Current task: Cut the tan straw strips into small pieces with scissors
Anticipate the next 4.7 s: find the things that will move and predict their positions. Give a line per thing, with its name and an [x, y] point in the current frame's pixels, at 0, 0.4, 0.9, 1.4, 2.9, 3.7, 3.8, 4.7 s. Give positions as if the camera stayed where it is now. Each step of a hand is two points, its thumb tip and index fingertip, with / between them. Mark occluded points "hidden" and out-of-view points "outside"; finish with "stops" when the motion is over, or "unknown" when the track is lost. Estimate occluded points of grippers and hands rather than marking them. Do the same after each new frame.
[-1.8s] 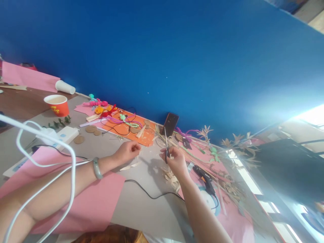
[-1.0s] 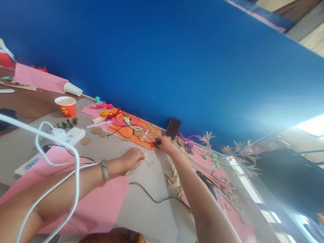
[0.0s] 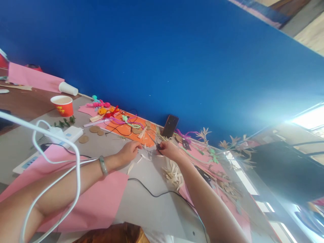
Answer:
black-handled scissors: [155, 144] [157, 150] [151, 154] hidden [159, 158] [156, 165] [154, 164] [154, 167]
left hand: [135, 149]/[142, 149] [139, 154]/[149, 151] [137, 151]/[144, 154] [137, 153]/[147, 151] [137, 154]/[146, 152] [139, 158]/[148, 157] [139, 158]/[148, 158] [138, 164]/[148, 166]
right hand: [157, 151]/[162, 151] [163, 156]/[166, 156] [150, 161]/[154, 160] unknown

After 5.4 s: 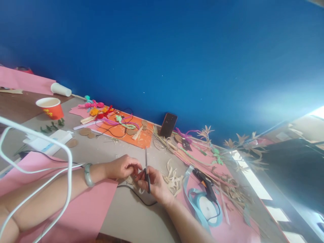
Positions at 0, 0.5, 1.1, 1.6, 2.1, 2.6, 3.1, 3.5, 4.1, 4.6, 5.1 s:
black-handled scissors: [147, 169] [156, 162] [191, 152] [170, 168] [175, 177] [168, 175] [182, 164] [192, 169] [187, 167] [168, 164] [144, 168]
left hand: [130, 170]/[141, 172] [135, 166]/[141, 166] [144, 157]/[147, 154] [144, 169]/[148, 170] [142, 166]/[147, 166] [142, 165]/[147, 165] [142, 162]/[145, 161] [136, 145]/[138, 144] [142, 176]/[148, 177] [144, 167]/[146, 167] [138, 159]/[142, 157]
right hand: [138, 183]/[145, 179] [147, 168]/[153, 171] [179, 153]/[180, 156] [171, 175]/[174, 179] [179, 182]/[179, 182] [174, 183]/[172, 179] [174, 169]/[179, 169] [183, 178]/[187, 176] [184, 177]/[183, 177] [165, 170]/[163, 165] [141, 177]/[139, 168]

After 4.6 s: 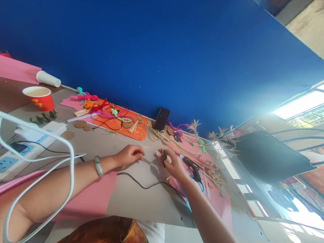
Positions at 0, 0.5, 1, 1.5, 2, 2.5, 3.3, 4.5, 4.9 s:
black-handled scissors: [164, 153] [142, 157] [160, 176] [173, 169] [164, 168] [152, 148] [152, 141] [148, 158] [148, 158]
short tan straw strip: hidden hidden hidden hidden [142, 174] [145, 156] [136, 143] [140, 148] [142, 149]
left hand: [142, 156]/[144, 156] [136, 149]/[139, 147] [138, 160]/[144, 161] [142, 160]/[148, 156] [143, 174]/[150, 176] [147, 158]/[147, 156] [139, 140]/[137, 142] [140, 148]/[142, 150] [141, 148]/[141, 151]
right hand: [161, 158]/[159, 154] [140, 165]/[138, 157] [156, 176]/[152, 163] [176, 176]/[179, 178] [169, 176]/[171, 176] [148, 153]/[152, 152] [143, 144]/[141, 147] [147, 165]/[156, 165] [147, 165]/[157, 166]

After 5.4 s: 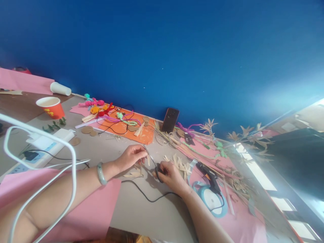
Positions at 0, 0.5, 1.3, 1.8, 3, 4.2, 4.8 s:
short tan straw strip: [147, 156] [142, 145] [143, 146] [143, 146] [143, 145] [148, 157] [149, 158]
left hand: [147, 153]/[146, 157] [144, 146]/[141, 147] [145, 147]/[141, 147] [145, 146]/[142, 147] [145, 146]/[142, 147] [148, 153]/[147, 157] [149, 154]/[149, 156]

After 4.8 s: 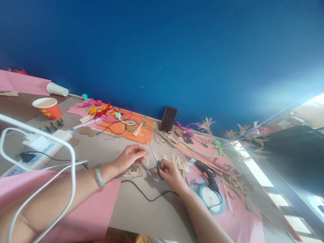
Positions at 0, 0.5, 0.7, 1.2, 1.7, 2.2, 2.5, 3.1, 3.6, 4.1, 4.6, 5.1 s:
black-handled scissors: [157, 162] [164, 159] [165, 159] [156, 162] [154, 164] [155, 164] [157, 163] [156, 162] [155, 163] [155, 165] [155, 164] [171, 140]
short tan straw strip: [147, 158] [153, 166] [151, 163] [148, 158] [146, 154] [146, 153] [145, 152] [142, 145] [143, 146] [142, 146] [142, 147] [143, 167]
left hand: [147, 153]/[148, 156] [153, 167]/[154, 169] [153, 165]/[155, 162] [149, 157]/[148, 160] [147, 154]/[147, 156] [147, 154]/[147, 157] [146, 153]/[146, 156] [143, 147]/[140, 147] [145, 149]/[141, 149] [144, 149]/[141, 149] [143, 149]/[140, 150] [140, 168]/[142, 169]
right hand: [154, 168]/[163, 172] [155, 171]/[159, 174] [155, 170]/[159, 171] [152, 169]/[161, 170] [154, 173]/[164, 172] [154, 173]/[164, 173] [155, 171]/[165, 171] [156, 172]/[163, 171] [155, 173]/[164, 171] [155, 173]/[164, 173] [155, 172]/[164, 173] [173, 147]/[175, 150]

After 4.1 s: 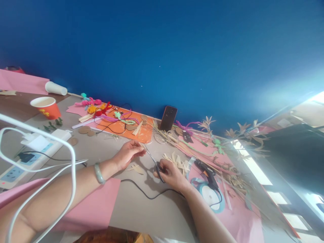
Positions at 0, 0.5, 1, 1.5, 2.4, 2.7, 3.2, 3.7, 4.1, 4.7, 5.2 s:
black-handled scissors: [155, 164] [155, 164] [170, 139] [166, 138] [149, 140] [150, 142] [169, 125] [165, 125] [170, 121] [165, 132] [160, 139]
short tan straw strip: [142, 146] [141, 146] [143, 166] hidden hidden hidden hidden hidden hidden hidden hidden
thin tan straw strip: hidden hidden hidden hidden hidden hidden hidden hidden hidden [157, 143] [148, 146]
left hand: [144, 148]/[141, 148] [143, 148]/[140, 149] [140, 167]/[142, 169] [139, 166]/[142, 168] [138, 158]/[140, 160] [136, 156]/[142, 152] [143, 161]/[149, 159] [142, 160]/[147, 161] [142, 159]/[148, 161] [145, 158]/[148, 156] [146, 150]/[146, 154]
right hand: [155, 172]/[164, 172] [155, 171]/[164, 172] [173, 146]/[175, 149] [170, 142]/[171, 143] [152, 144]/[156, 147] [153, 145]/[156, 150] [170, 131]/[172, 134] [167, 131]/[168, 132] [169, 126]/[169, 129] [159, 138]/[162, 143] [151, 144]/[152, 148]

